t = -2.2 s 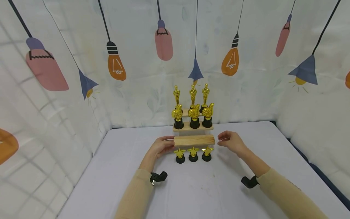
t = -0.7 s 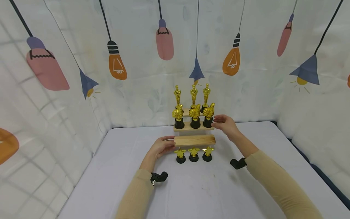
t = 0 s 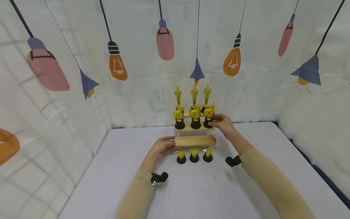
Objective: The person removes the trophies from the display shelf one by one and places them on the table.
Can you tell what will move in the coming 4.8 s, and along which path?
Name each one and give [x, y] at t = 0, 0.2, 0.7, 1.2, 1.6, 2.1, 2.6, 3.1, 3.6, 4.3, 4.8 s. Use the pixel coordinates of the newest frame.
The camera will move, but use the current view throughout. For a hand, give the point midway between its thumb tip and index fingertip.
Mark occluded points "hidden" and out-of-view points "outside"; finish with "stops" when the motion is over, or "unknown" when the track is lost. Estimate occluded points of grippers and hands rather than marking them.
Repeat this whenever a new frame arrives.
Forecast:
gold thumbs-up trophy: [209, 116] [209, 116] [209, 116] [212, 117] [213, 119] [214, 124] [213, 128] [212, 132] [208, 136] [204, 140] [200, 145]
right hand: [207, 120] [206, 119] [206, 119] [209, 120] [210, 122] [211, 127] [209, 132] [207, 136] [204, 140] [199, 145] [196, 148]

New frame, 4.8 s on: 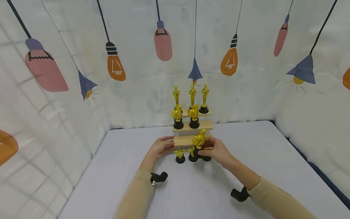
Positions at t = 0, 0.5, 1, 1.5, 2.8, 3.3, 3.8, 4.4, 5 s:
gold thumbs-up trophy: [199, 144] [194, 150] [190, 155] [187, 160] [180, 163] stops
right hand: [194, 148] [189, 155] [186, 160] [183, 165] [175, 167] [175, 166] [175, 166] [176, 166] [180, 169]

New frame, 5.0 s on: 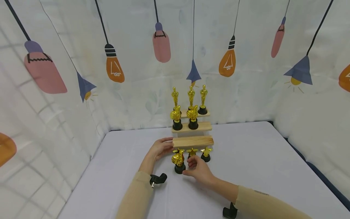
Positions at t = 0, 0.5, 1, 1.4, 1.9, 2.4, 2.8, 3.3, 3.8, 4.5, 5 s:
gold thumbs-up trophy: [192, 117] [192, 117] [192, 117] [192, 117] [192, 117] [192, 117] [192, 117] [193, 117] [193, 118] [198, 123] [200, 131]
right hand: [180, 169] [185, 167] [192, 145] [196, 130] [197, 123] [193, 121] [191, 121] [190, 121] [191, 122] [195, 129] [196, 137]

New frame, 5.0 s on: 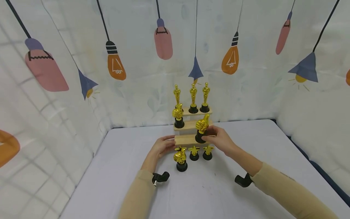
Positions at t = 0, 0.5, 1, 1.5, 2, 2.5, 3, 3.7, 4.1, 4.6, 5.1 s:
gold thumbs-up trophy: [202, 129] [204, 136] [204, 146] [199, 154] [198, 155] [196, 156] [195, 157] stops
right hand: [198, 135] [200, 143] [199, 153] [195, 161] [194, 162] [192, 163] [192, 164] [193, 166] [198, 161] [204, 147] [201, 136]

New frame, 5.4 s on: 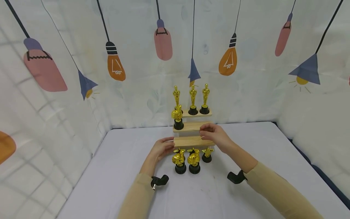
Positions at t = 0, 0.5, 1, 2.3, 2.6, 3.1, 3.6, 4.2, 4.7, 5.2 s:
gold thumbs-up trophy: [178, 117] [178, 117] [178, 117] [177, 117] [177, 117] [177, 118] [179, 119] [184, 120] [189, 122] [194, 126]
right hand: [195, 132] [191, 125] [184, 121] [175, 121] [173, 121] [173, 122] [174, 123] [179, 123] [184, 126] [190, 130]

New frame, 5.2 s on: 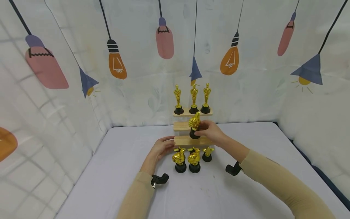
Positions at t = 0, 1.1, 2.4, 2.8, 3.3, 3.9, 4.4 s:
gold thumbs-up trophy: [195, 125] [206, 135] [211, 151] [211, 157] [210, 159] stops
right hand: [190, 129] [201, 139] [208, 156] [207, 162] [206, 166] [207, 167] [213, 158]

